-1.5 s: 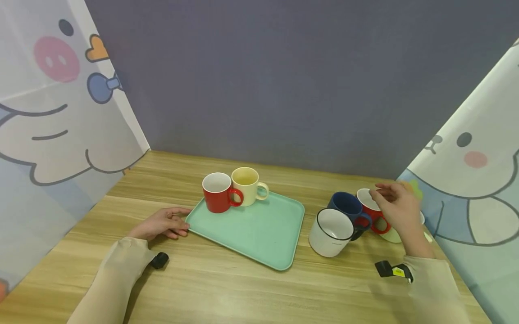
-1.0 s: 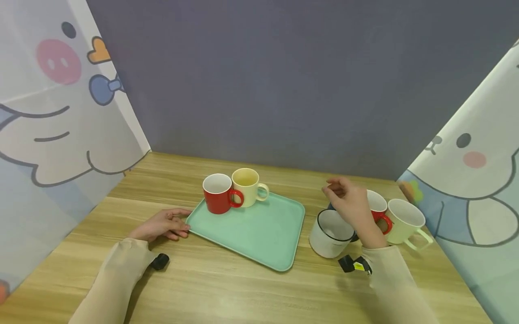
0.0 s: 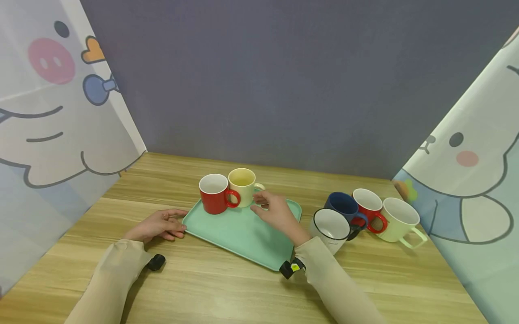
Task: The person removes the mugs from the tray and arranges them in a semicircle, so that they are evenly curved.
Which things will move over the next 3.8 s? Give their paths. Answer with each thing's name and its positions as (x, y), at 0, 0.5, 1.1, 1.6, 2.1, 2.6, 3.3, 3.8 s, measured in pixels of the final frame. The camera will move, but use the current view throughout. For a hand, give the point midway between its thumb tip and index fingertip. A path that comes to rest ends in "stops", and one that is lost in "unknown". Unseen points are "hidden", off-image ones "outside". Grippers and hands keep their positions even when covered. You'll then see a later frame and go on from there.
large red mug with white interior: (214, 193) (214, 193) (212, 195) (211, 195) (211, 199) (213, 197) (254, 178) (291, 173)
right hand: (250, 204) (237, 203) (226, 205) (220, 206) (222, 209) (225, 208) (271, 190) (310, 186)

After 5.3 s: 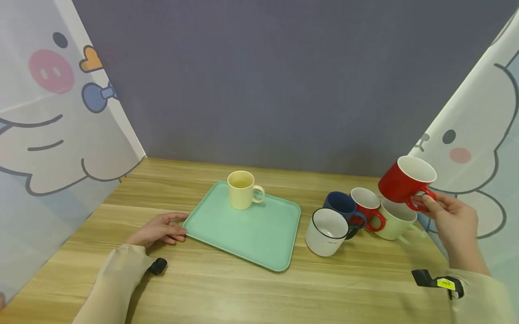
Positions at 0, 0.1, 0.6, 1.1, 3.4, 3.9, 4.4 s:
large red mug with white interior: (406, 180) (415, 184) (442, 197) hidden (422, 242) stops
right hand: (427, 198) (436, 202) (465, 216) unknown

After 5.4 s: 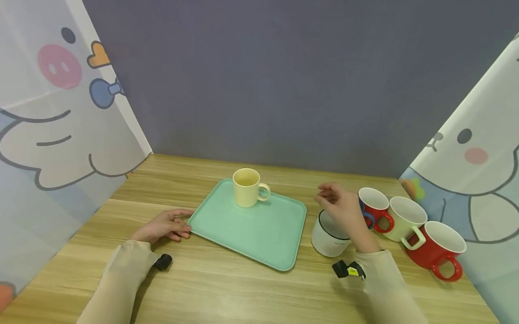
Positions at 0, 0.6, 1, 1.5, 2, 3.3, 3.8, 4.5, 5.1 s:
yellow mug: (247, 187) (247, 187) (247, 187) (247, 187) (246, 188) (252, 182) (267, 175) (301, 180) (349, 185)
right hand: (319, 195) (279, 196) (268, 191) (259, 187) (257, 193) (264, 189) (283, 184) (322, 190) (374, 199)

